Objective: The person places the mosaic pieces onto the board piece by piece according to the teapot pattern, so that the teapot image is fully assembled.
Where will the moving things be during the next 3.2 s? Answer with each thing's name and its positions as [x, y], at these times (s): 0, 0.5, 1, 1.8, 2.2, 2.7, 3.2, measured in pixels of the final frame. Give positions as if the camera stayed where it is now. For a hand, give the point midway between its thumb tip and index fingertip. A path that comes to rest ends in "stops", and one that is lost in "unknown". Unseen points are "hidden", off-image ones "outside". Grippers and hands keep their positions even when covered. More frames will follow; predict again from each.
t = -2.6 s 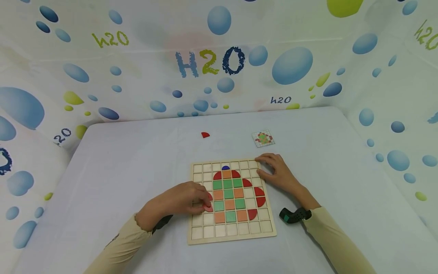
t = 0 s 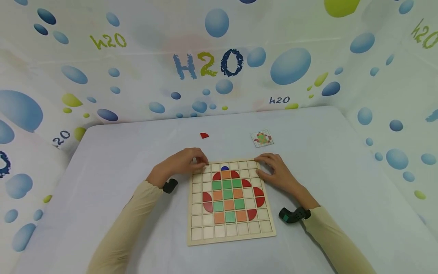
left hand: [200, 166] [199, 151] [197, 142] [199, 139] [197, 140] [194, 144] unknown

